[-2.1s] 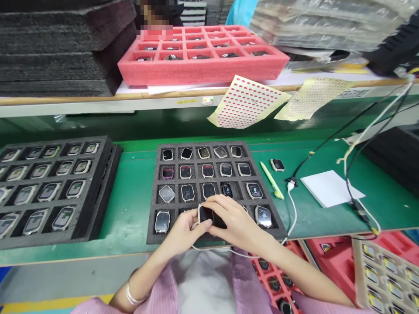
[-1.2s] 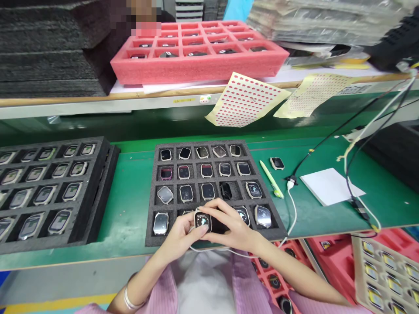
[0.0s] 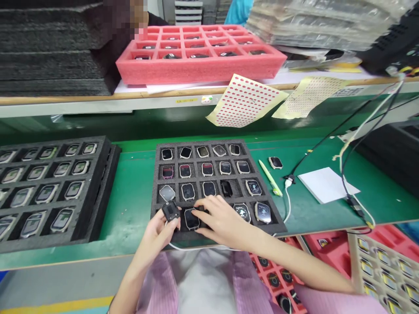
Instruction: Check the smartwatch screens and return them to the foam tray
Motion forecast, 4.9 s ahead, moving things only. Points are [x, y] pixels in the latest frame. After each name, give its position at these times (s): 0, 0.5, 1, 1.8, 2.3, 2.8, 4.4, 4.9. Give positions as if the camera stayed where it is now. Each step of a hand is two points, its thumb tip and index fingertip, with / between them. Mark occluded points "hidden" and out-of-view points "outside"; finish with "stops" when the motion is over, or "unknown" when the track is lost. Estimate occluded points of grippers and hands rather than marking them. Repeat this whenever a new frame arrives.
silver square smartwatch: [192, 219] [194, 214] [176, 216] [178, 216] [179, 217] [180, 217] hidden hidden
silver square smartwatch: [162, 218] [162, 218] [162, 218] [162, 218] [162, 218] [162, 218] [158, 203] [155, 217]
black watch charger with white cable: [170, 211] [165, 213] hidden hidden hidden hidden [107, 230] hidden
left hand: [178, 218]/[180, 209] [180, 226]/[180, 210] [180, 217]/[184, 209] [180, 217]/[184, 212] [180, 218]/[184, 215] [182, 219]/[185, 214] [141, 227]/[150, 211] [162, 218]/[168, 215]
right hand: [199, 227]/[194, 212] [195, 223]/[186, 209] [177, 223]/[166, 209] [180, 227]/[168, 206] [179, 229]/[168, 207] [181, 230]/[170, 207] [163, 209]/[152, 199] [161, 224]/[147, 210]

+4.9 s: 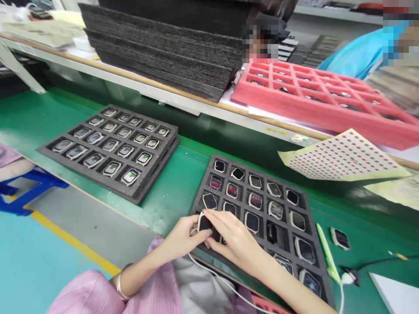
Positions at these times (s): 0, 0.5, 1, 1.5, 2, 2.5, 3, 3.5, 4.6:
silver square smartwatch: hidden hidden hidden hidden hidden [227, 241] [227, 241] [227, 242] [252, 243]
silver square smartwatch: [206, 224] [206, 226] [207, 226] [206, 226] [207, 231] [206, 236] [207, 237] [219, 241] [228, 236]
black watch charger with white cable: hidden hidden hidden hidden [187, 229] [214, 240] [367, 294] [343, 302] [343, 302]
left hand: [213, 229]/[214, 229] [213, 229]/[213, 228] [214, 230]/[213, 230] [213, 231]/[212, 231] [201, 243]/[201, 229] [211, 271]/[219, 243] [206, 234]/[204, 229] [223, 235]/[223, 234] [237, 241]/[233, 220]
right hand: [209, 234]/[202, 214] [207, 235]/[202, 214] [207, 236]/[203, 214] [206, 236]/[203, 215] [205, 239]/[203, 221] [219, 285]/[215, 248] outside [223, 248]/[227, 241] [264, 247]/[254, 224]

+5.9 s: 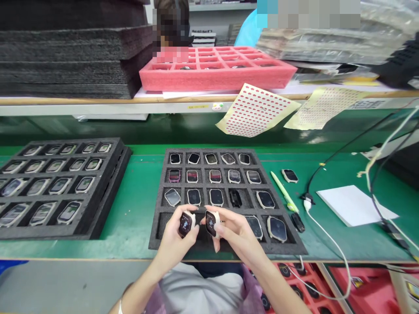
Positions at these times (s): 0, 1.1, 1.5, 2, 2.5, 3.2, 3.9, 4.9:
silver square smartwatch: [226, 220] [226, 220] [226, 220] [226, 220] [226, 220] [226, 220] [219, 228] [220, 226]
silver square smartwatch: [212, 223] [213, 223] [213, 224] [214, 218] [215, 226] [189, 226] [192, 233] [192, 233]
silver square smartwatch: [187, 223] [186, 223] [187, 224] [187, 221] [190, 230] [172, 231] [165, 225] [182, 232]
left hand: [195, 226]/[196, 210] [197, 226]/[196, 210] [200, 226]/[196, 209] [186, 219]/[191, 203] [190, 229]/[195, 210] [174, 228]/[177, 210] [172, 229]/[171, 206] [195, 233]/[191, 213]
right hand: [214, 226]/[206, 207] [216, 225]/[206, 208] [217, 224]/[206, 207] [222, 214]/[210, 197] [217, 225]/[211, 204] [193, 240]/[184, 214] [209, 253]/[207, 254] [222, 223]/[213, 207]

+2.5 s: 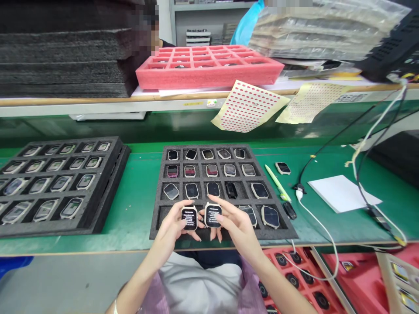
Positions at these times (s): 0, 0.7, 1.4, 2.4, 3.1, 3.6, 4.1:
silver square smartwatch: hidden [221, 211] [214, 218] [217, 215] [217, 227] [215, 226] [214, 224]
silver square smartwatch: [213, 215] [189, 216] [192, 223] stops
silver square smartwatch: [189, 218] [174, 219] [166, 214] [182, 221] [190, 227] hidden hidden
left hand: [189, 218]/[193, 201] [174, 217]/[176, 201] [172, 218]/[170, 197] [194, 221]/[189, 204] [199, 226]/[195, 209] unknown
right hand: [214, 213]/[209, 195] [192, 229]/[183, 205] [207, 240]/[205, 241] [218, 210]/[211, 198] [224, 224]/[208, 207] [221, 222]/[206, 206] [219, 222]/[206, 206]

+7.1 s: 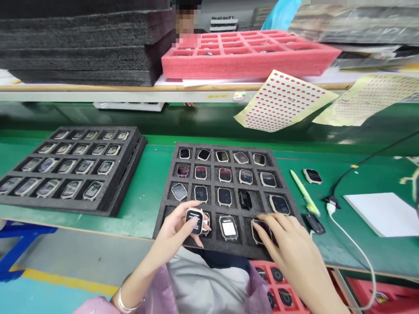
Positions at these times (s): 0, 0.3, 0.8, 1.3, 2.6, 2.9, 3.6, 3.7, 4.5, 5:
silver square smartwatch: [194, 221] [193, 222] [197, 219] [202, 220] hidden hidden [202, 227] [202, 227] [208, 225] [209, 227]
silver square smartwatch: [261, 231] [258, 233] [267, 238] [244, 227] [236, 233] [238, 233] [240, 230] stops
left hand: [198, 217]/[201, 202] [197, 217]/[201, 202] [207, 228]/[203, 203] [209, 223]/[207, 206] unknown
right hand: [255, 225]/[254, 220] [256, 229]/[255, 219] [261, 224]/[260, 222] [255, 229]/[243, 206] [244, 235]/[231, 211] [247, 236]/[231, 211] [249, 232]/[234, 207] [249, 232]/[235, 207] [248, 230]/[233, 208] [244, 227]/[236, 204]

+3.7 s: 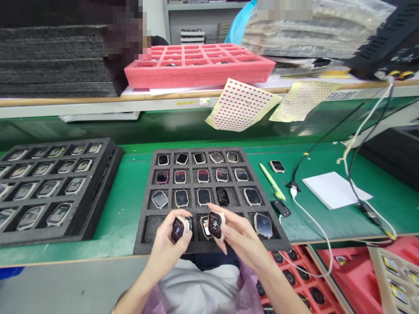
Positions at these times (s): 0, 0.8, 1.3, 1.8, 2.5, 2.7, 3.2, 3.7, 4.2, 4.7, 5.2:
silver square smartwatch: [179, 229] [184, 226] [185, 227] [184, 228] [182, 227] [182, 226] [177, 229] [152, 229] stops
silver square smartwatch: [217, 224] [215, 223] [217, 223] [218, 225] [236, 226] [236, 226] [236, 226] [236, 226] [236, 226] hidden hidden
silver square smartwatch: [263, 225] [263, 225] [263, 225] [263, 225] [261, 224] [261, 224] [259, 225] [258, 225] [273, 215] [222, 211] [217, 216]
silver square smartwatch: [160, 199] [160, 199] [160, 199] [160, 199] [160, 199] [160, 199] [160, 199] [160, 199] [159, 201] [168, 214] [179, 217]
left hand: [190, 229]/[188, 215] [186, 227]/[189, 204] [184, 225]/[190, 208] [185, 231]/[189, 211] [187, 225]/[190, 212] [186, 223]/[190, 212] [188, 239]/[182, 206] [161, 219]/[158, 203] [167, 199]/[164, 198] [167, 202]/[173, 199] [191, 217]/[188, 201]
right hand: [221, 225]/[209, 204] [220, 223]/[208, 205] [218, 221]/[211, 201] [215, 242]/[214, 202] [259, 222]/[258, 213] [266, 222]/[263, 215] [257, 223]/[255, 216] [258, 224]/[259, 217] [271, 212]/[267, 198] [230, 209]/[224, 198] [223, 214]/[217, 203]

